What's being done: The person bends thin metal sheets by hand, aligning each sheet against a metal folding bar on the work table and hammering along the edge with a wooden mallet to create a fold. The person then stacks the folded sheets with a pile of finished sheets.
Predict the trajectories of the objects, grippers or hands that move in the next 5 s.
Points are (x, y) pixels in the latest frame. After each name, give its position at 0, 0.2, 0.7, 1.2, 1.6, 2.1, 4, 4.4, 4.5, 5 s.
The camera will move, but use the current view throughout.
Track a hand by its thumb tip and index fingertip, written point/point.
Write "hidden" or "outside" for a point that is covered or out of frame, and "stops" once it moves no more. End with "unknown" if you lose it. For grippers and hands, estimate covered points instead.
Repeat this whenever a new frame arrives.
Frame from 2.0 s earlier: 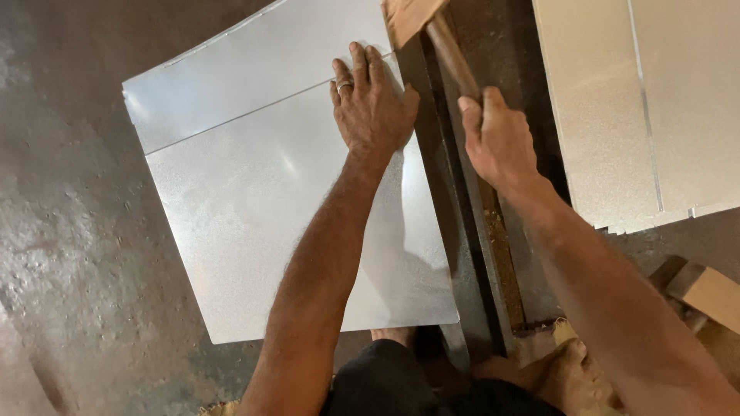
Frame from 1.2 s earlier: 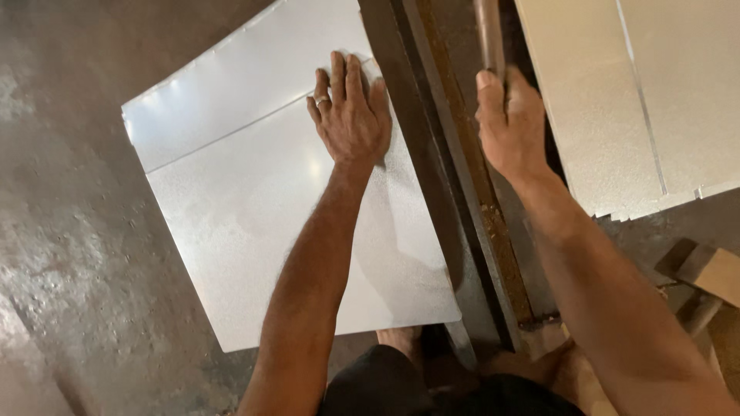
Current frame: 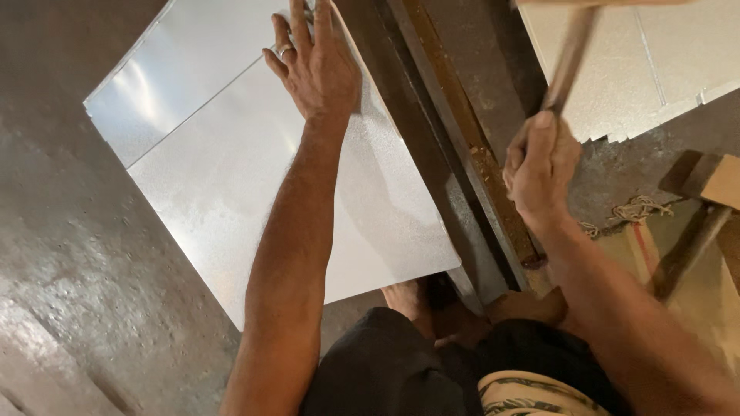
creased silver metal sheet: (268, 156) (272, 154) (275, 152) (279, 147) (264, 144) (282, 146) (288, 177) (289, 181) (289, 175) (291, 161)
wooden mallet: (573, 49) (449, 45) (430, 21) outside (594, 66) outside hidden hidden hidden hidden
wooden mallet: (715, 208) (715, 208) (715, 208) (715, 208) (715, 208) (715, 208) (496, 226) (546, 246) (574, 253) (520, 158)
left hand: (331, 37)/outside (330, 38)/outside (329, 42)/outside (329, 45)/(319, 2) (330, 73)/(353, 50) (408, 141)/(360, 62) (380, 170)/(355, 100) (380, 170)/(355, 98) (380, 170)/(354, 92) (388, 172)/(362, 76)
right hand: (516, 126)/(501, 153) (484, 110)/(479, 141) (456, 80)/(452, 110) (454, 37)/(450, 75) (571, 148)/(563, 173) (684, 247)/(723, 250) (526, 264)/(529, 286) (541, 259)/(537, 291) (552, 251)/(542, 279) (512, 186)/(505, 208)

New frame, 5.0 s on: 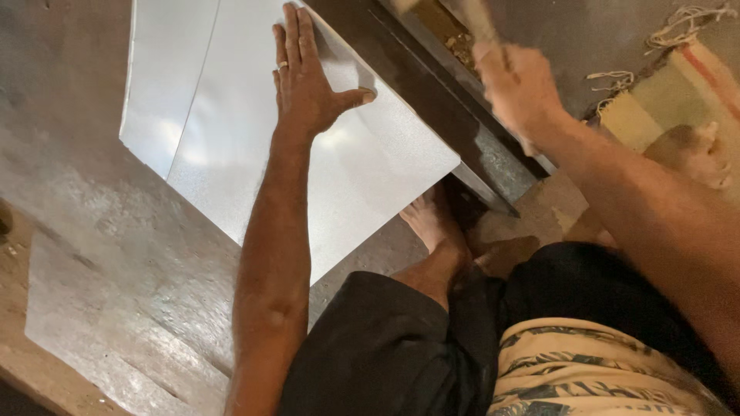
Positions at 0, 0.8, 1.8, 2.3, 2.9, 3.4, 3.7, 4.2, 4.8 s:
creased silver metal sheet: (272, 121) (272, 121) (270, 120) (272, 120) (274, 129) (269, 120) (274, 115) (265, 106) (189, 100)
wooden mallet: (476, 17) (517, 27) (509, 120) (602, 17) outside outside outside outside outside
left hand: (369, 102)/(303, 12) (369, 101)/(304, 10) (359, 106)/(297, 18) (335, 68)/(282, 3) outside outside outside (311, 28)/outside (327, 135)/(314, 99)
right hand: (482, 54)/(488, 84) (503, 74)/(508, 110) (543, 164)/(562, 184) (575, 98)/(577, 125) (478, 54)/(482, 83) outside/(461, 37) outside/(420, 20) outside outside

